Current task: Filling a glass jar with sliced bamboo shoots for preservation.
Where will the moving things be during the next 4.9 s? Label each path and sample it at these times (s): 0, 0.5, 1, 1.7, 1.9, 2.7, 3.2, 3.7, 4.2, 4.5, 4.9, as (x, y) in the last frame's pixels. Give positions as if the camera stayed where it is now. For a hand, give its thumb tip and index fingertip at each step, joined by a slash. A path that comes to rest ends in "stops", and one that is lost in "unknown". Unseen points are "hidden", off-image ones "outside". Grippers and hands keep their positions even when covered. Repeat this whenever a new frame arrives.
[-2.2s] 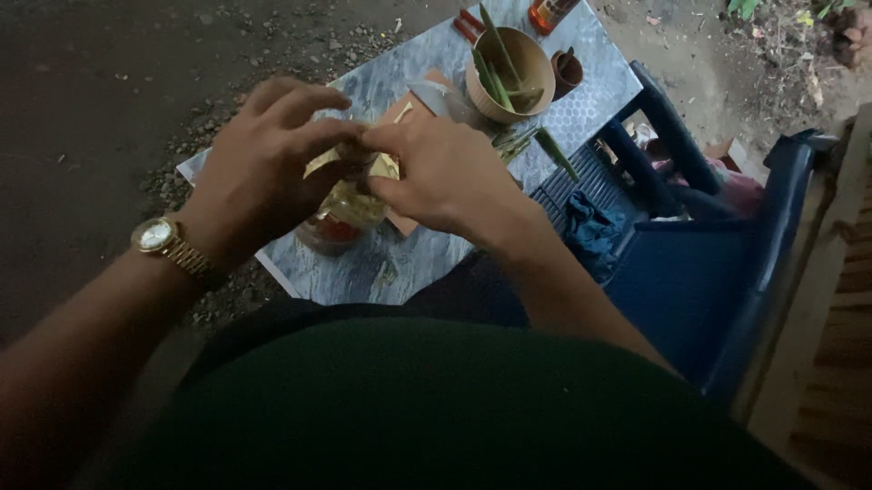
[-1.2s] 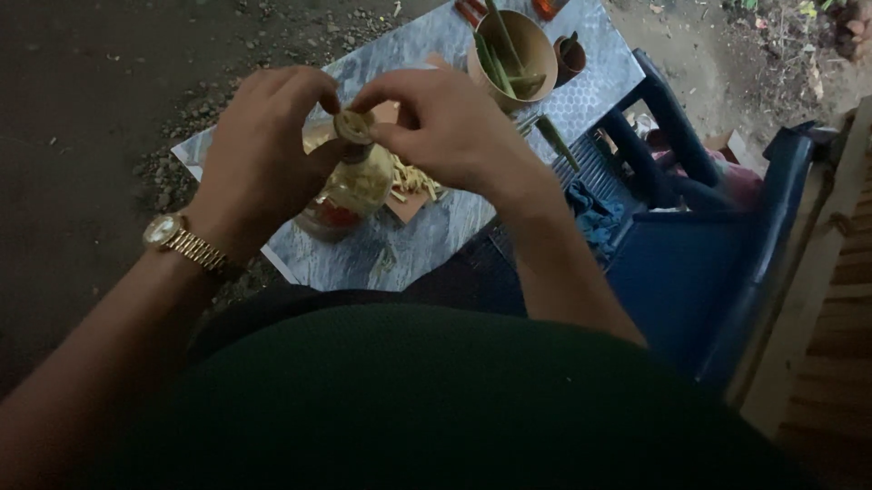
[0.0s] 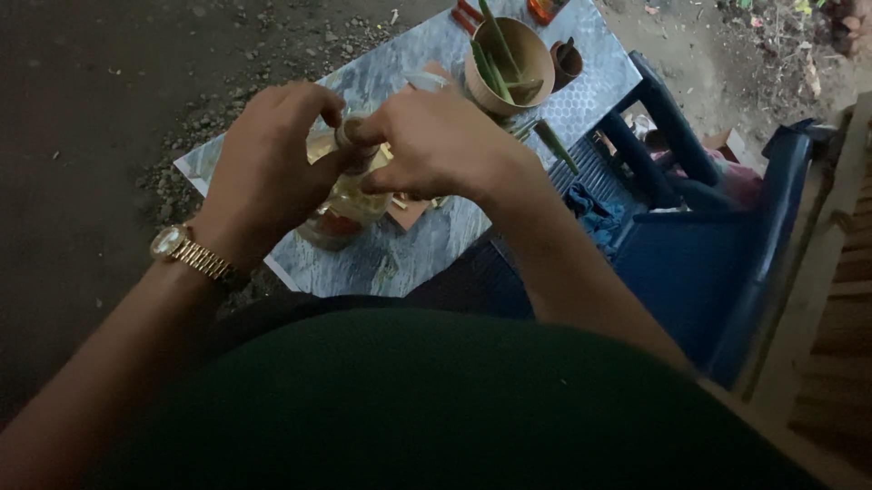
bunch of pale bamboo shoot strips: hidden hidden hidden hidden hidden hidden hidden (419, 152) (419, 63) (366, 102) (352, 124)
left hand: (354, 155)/(334, 118) (354, 158)/(331, 122) (352, 163)/(332, 121) (357, 155)/(334, 108) (352, 176)/(360, 135) (353, 191)/(351, 140) (357, 172)/(340, 145) (362, 143)/(360, 130) (360, 147)/(352, 94) (358, 151)/(346, 86) (356, 148)/(342, 78)
right hand: (374, 181)/(346, 140) (386, 194)/(346, 136) (384, 199)/(355, 153) (380, 183)/(370, 147) (407, 100)/(407, 87) (407, 182)/(421, 160) (415, 169)/(422, 166) (419, 157)/(424, 151) (429, 74)/(425, 49) (368, 115)/(362, 91) (375, 109)/(360, 89)

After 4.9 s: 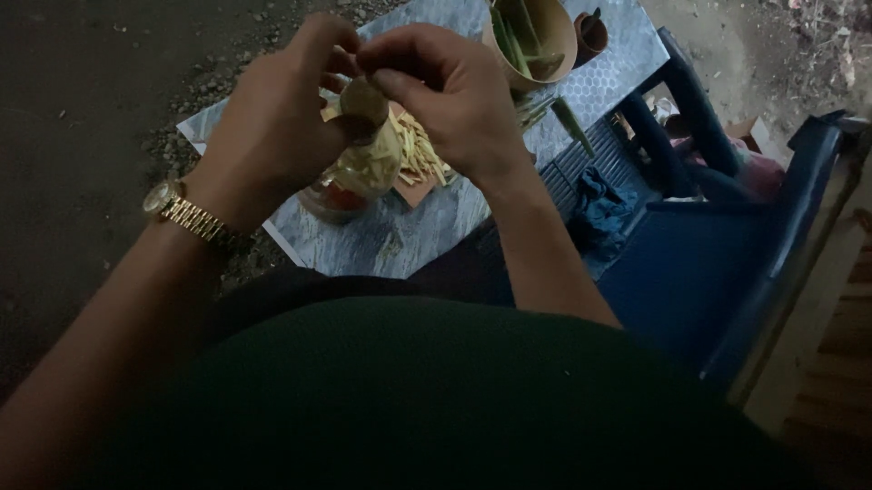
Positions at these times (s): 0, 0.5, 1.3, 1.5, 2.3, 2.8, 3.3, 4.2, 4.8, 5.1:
bunch of pale bamboo shoot strips: hidden hidden hidden hidden (438, 123) (446, 132) (450, 137) (422, 48) (359, 81) (355, 82)
left hand: (365, 120)/(352, 42) (367, 132)/(372, 111) (365, 107)/(365, 104) (368, 114)/(363, 104) (368, 118)/(356, 68) (347, 163)/(331, 62) (380, 124)/(377, 64) (359, 138)/(363, 71) (368, 118)/(359, 57) (364, 99)/(351, 64)
right hand: (386, 77)/(372, 54) (465, 44)/(469, 39) (377, 151)/(381, 109) (391, 150)/(397, 137) (434, 131)/(439, 118) (449, 113)/(443, 117) (449, 121)/(442, 119) (452, 41)/(440, 32) (368, 85)/(365, 65) (370, 85)/(373, 71)

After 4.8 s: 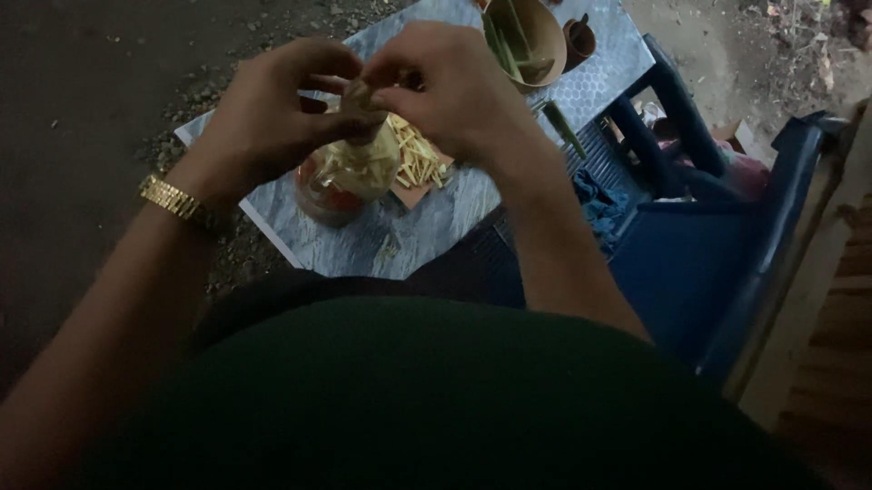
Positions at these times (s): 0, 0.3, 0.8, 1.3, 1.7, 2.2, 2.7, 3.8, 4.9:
bunch of pale bamboo shoot strips: (358, 94) (355, 95) (366, 94) (370, 90) (371, 74) (369, 100) hidden hidden hidden
left hand: (368, 130)/(358, 70) (364, 111)/(350, 77) (360, 98)/(343, 78) (356, 95)/(350, 77) (359, 96)/(359, 78) (369, 114)/(359, 103) (366, 121)/(354, 107) (358, 122)/(355, 114) (363, 136)/(345, 94)
right hand: (368, 98)/(364, 78) (370, 98)/(372, 84) (374, 87)/(373, 65) (372, 88)/(374, 57) (381, 63)/(380, 54) (373, 76)/(368, 53) (365, 79)/(365, 42) (366, 103)/(363, 82) (398, 168)/(360, 124)

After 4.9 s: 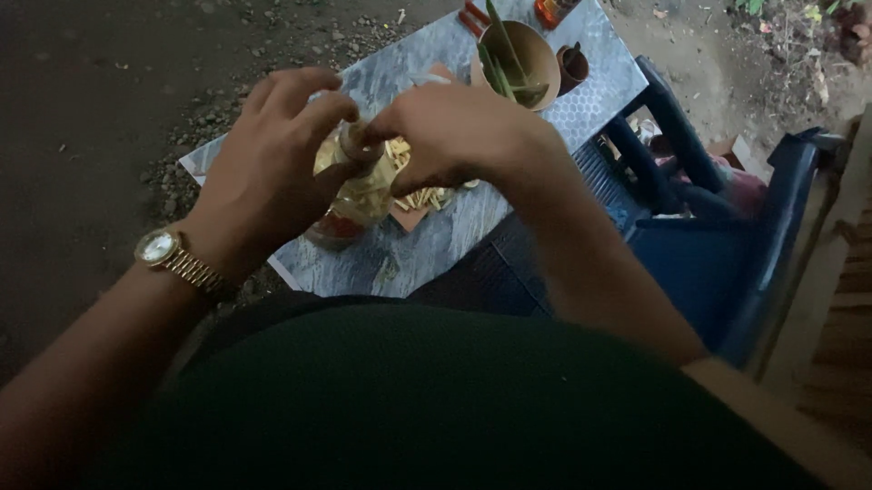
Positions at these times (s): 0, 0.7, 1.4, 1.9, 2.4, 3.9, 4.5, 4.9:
bunch of pale bamboo shoot strips: hidden hidden hidden hidden hidden hidden (421, 143) (419, 120)
left hand: (366, 160)/(348, 119) (360, 163)/(349, 116) (368, 166)/(346, 116) (365, 170)/(347, 114) (365, 163)/(341, 109) (362, 184)/(338, 164) (355, 160)/(356, 148) (360, 159)/(338, 96)
right hand: (401, 189)/(363, 146) (396, 196)/(398, 176) (375, 156)/(369, 122) (362, 128)/(351, 95) (386, 193)/(349, 142) (392, 161)/(394, 142) (419, 145)/(420, 139) (429, 127)/(429, 118)

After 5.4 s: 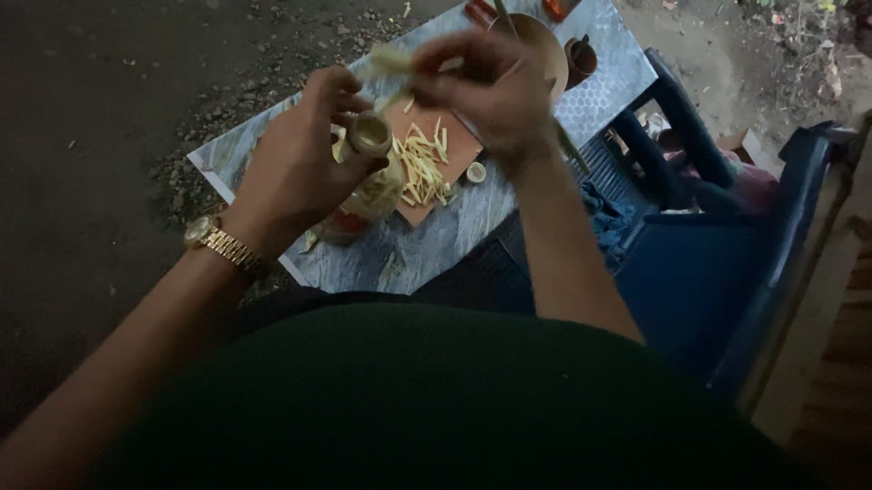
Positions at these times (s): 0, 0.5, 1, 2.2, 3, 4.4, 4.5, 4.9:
bunch of pale bamboo shoot strips: (390, 65) (373, 125) (368, 122) (357, 125) (365, 123) hidden hidden hidden
left hand: (380, 154)/(354, 86) (374, 158)/(367, 113) (372, 158)/(363, 105) (374, 148)/(356, 91) (373, 151)/(352, 96) (375, 153)/(352, 96) (380, 146)/(353, 98) (369, 134)/(347, 104)
right hand: (426, 79)/(420, 61) (407, 114)/(395, 110) (377, 103)/(380, 95) (374, 133)/(362, 117) (381, 101)/(391, 97) (401, 174)/(374, 132) (389, 173)/(367, 137) (391, 174)/(388, 153)

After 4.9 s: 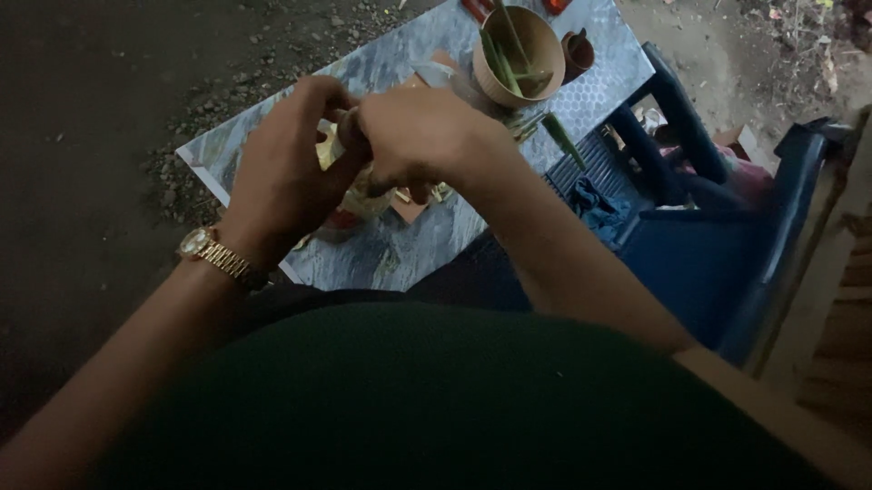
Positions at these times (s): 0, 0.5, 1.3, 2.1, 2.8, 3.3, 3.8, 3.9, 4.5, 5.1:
left hand: (365, 135)/(343, 105) (366, 140)/(340, 102) (363, 146)/(342, 110) (368, 151)/(340, 110) (367, 150)/(341, 115) (361, 151)/(337, 116) (360, 166)/(338, 111) (355, 164)/(338, 110) (365, 163)/(344, 108) (356, 159)/(340, 109)
right hand: (388, 175)/(385, 154) (393, 193)/(386, 156) (373, 193)/(395, 184) (391, 185)/(366, 145) (366, 197)/(348, 142) (359, 204)/(353, 164) (359, 197)/(379, 176) (365, 199)/(378, 175) (356, 198)/(379, 166) (346, 201)/(365, 180)

